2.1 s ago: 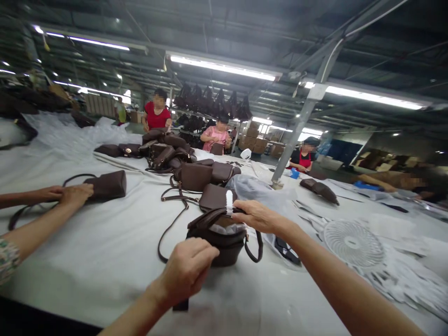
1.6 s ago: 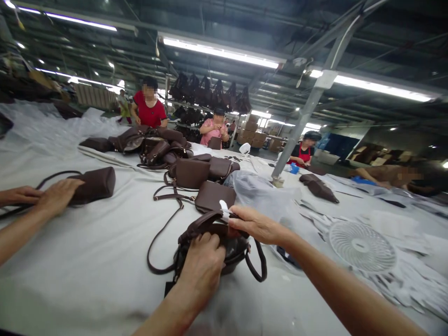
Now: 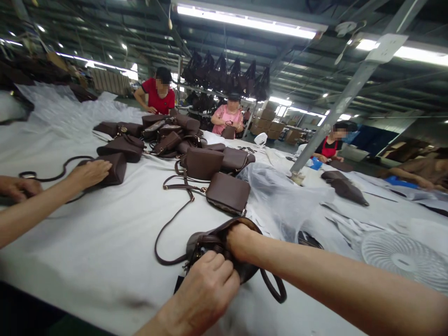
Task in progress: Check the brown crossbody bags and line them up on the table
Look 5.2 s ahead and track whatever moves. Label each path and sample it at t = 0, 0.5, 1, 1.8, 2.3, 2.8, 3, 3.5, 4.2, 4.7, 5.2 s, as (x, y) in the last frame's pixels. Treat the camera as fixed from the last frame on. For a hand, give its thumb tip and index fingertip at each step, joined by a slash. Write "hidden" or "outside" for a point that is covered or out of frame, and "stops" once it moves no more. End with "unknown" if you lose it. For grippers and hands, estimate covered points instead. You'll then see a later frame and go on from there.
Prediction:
brown crossbody bag with black tag: (223, 252) (232, 247) (240, 247) (240, 253) (238, 246) (238, 256) (239, 265) (234, 264) (230, 262) (227, 259) (252, 292)
left hand: (236, 281)/(233, 290) (224, 254)/(227, 258) (236, 254)/(234, 245) (236, 253)/(234, 247) (231, 249)/(233, 236) (234, 241)/(247, 233) (241, 255)/(255, 251) (245, 272)/(252, 262) (250, 265)/(243, 264) (257, 268)/(258, 274) (232, 227)/(231, 236)

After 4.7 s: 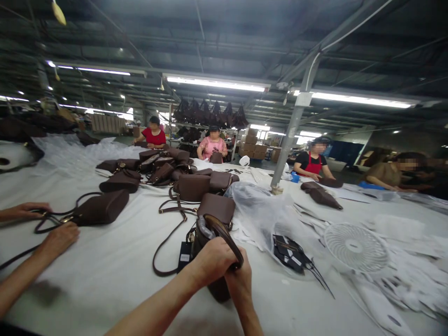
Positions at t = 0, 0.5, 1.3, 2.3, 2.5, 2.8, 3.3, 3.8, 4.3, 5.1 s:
brown crossbody bag with black tag: (214, 257) (230, 276) (243, 281) (254, 276) (255, 277) (256, 274) (260, 271) (260, 272) (260, 271) (261, 267)
left hand: (234, 258)/(236, 264) (214, 229)/(213, 235) (235, 280)/(233, 274) (244, 279)/(248, 265) (247, 280)/(250, 269) (250, 276)/(253, 267) (254, 279)/(257, 267) (254, 281)/(257, 269) (254, 277)/(257, 266) (253, 273)/(257, 262)
right hand: (224, 258)/(230, 249) (246, 279)/(250, 276) (247, 272)/(240, 245) (263, 258)/(262, 265) (261, 255)/(262, 264) (261, 260)/(263, 263) (259, 270)/(265, 274) (261, 272)/(262, 275) (257, 271)/(260, 269) (255, 271)/(255, 264)

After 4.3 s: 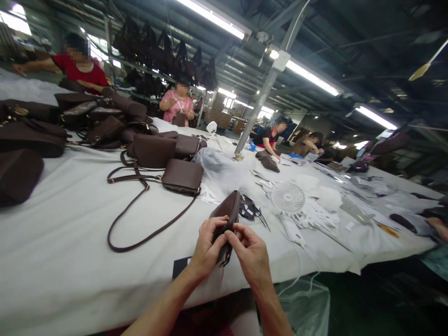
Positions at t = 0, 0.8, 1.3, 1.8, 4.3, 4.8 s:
brown crossbody bag with black tag: (224, 226) (226, 223) (226, 223) (224, 224) (347, 192) (347, 192)
left hand: (225, 235)/(227, 226) (223, 232)/(227, 223) (221, 232)/(225, 224) (222, 231)/(224, 223) (176, 186)/(184, 177) (178, 161)/(182, 164)
right hand: (229, 231)/(229, 227) (226, 231)/(225, 224) (237, 217)/(229, 212) (229, 215)/(229, 220) unknown

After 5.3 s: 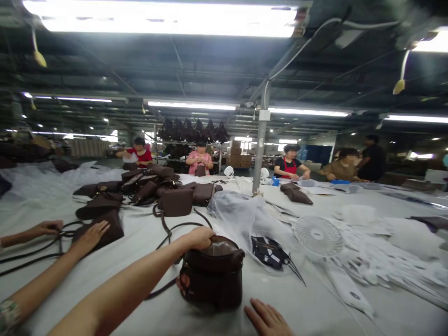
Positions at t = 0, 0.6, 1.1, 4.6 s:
left hand: (207, 245)/(214, 248) (187, 244)/(194, 232) (146, 292)/(149, 288) (146, 297)/(147, 290)
right hand: outside/(245, 309) outside/(250, 311) (256, 330)/(251, 312) (265, 294)/(265, 279)

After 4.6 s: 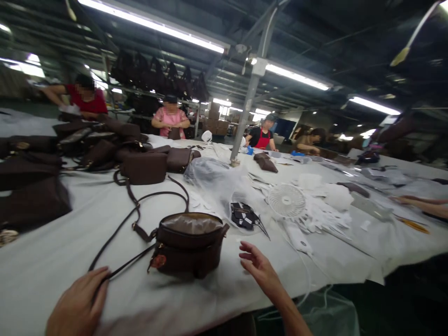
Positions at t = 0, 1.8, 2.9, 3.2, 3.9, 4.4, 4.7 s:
black hang tag with cord: hidden (249, 223) outside outside (160, 288) (163, 258) (164, 255)
right hand: (240, 258)/(240, 244) (258, 224)/(256, 226) (129, 330)/outside (143, 294)/(140, 303) (154, 270)/(158, 278) (153, 229)/(160, 235) (157, 223)/(162, 228)

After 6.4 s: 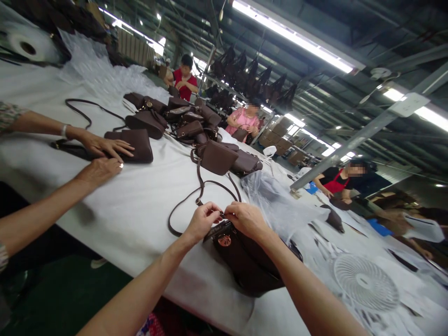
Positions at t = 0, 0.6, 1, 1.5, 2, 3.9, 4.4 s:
left hand: (221, 214)/(222, 214) (227, 214)/(224, 215) (228, 216)/(226, 217) (217, 212)/(212, 210) (217, 210)/(215, 210) (213, 212)/(210, 214) (213, 215)/(213, 215)
right hand: (227, 214)/(225, 217) (228, 215)/(227, 218) (230, 212)/(228, 215) (230, 219)/(229, 222) (221, 239)/(223, 238) unknown

